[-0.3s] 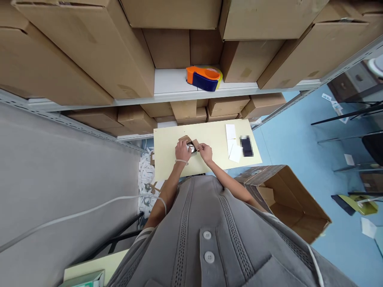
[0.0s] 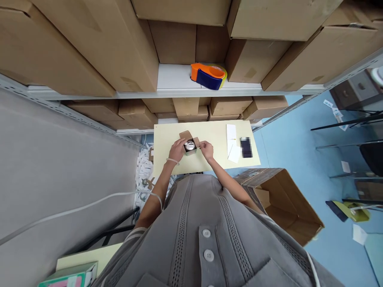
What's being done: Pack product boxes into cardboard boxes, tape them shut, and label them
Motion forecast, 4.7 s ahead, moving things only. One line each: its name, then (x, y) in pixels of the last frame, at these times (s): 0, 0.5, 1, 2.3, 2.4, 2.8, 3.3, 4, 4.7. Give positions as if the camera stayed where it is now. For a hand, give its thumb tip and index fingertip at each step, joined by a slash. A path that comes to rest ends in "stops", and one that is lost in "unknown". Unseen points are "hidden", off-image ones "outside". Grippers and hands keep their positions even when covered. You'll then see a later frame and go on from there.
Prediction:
small green product box with brown flaps: (190, 144) (186, 144) (185, 144) (168, 132) (169, 132) (169, 128) stops
white cylindrical bottle: (190, 145) (188, 146) (188, 145) (208, 134) (207, 133) (201, 137) (195, 126) (202, 125) (203, 142)
left hand: (181, 149)/(188, 141) (189, 152)/(187, 139) (189, 153)/(187, 138) (173, 137)/(164, 127) (177, 137)/(169, 125) (192, 146)/(191, 128) (183, 131)/(190, 135) (196, 136)/(198, 139) (203, 145)/(202, 132)
right hand: (201, 145)/(199, 144) (188, 149)/(189, 143) (189, 151)/(188, 140) (227, 134)/(224, 133) (226, 134)/(222, 131) (221, 134)/(217, 131) (228, 123)/(223, 120) (204, 126)/(196, 129) (205, 132)/(198, 139)

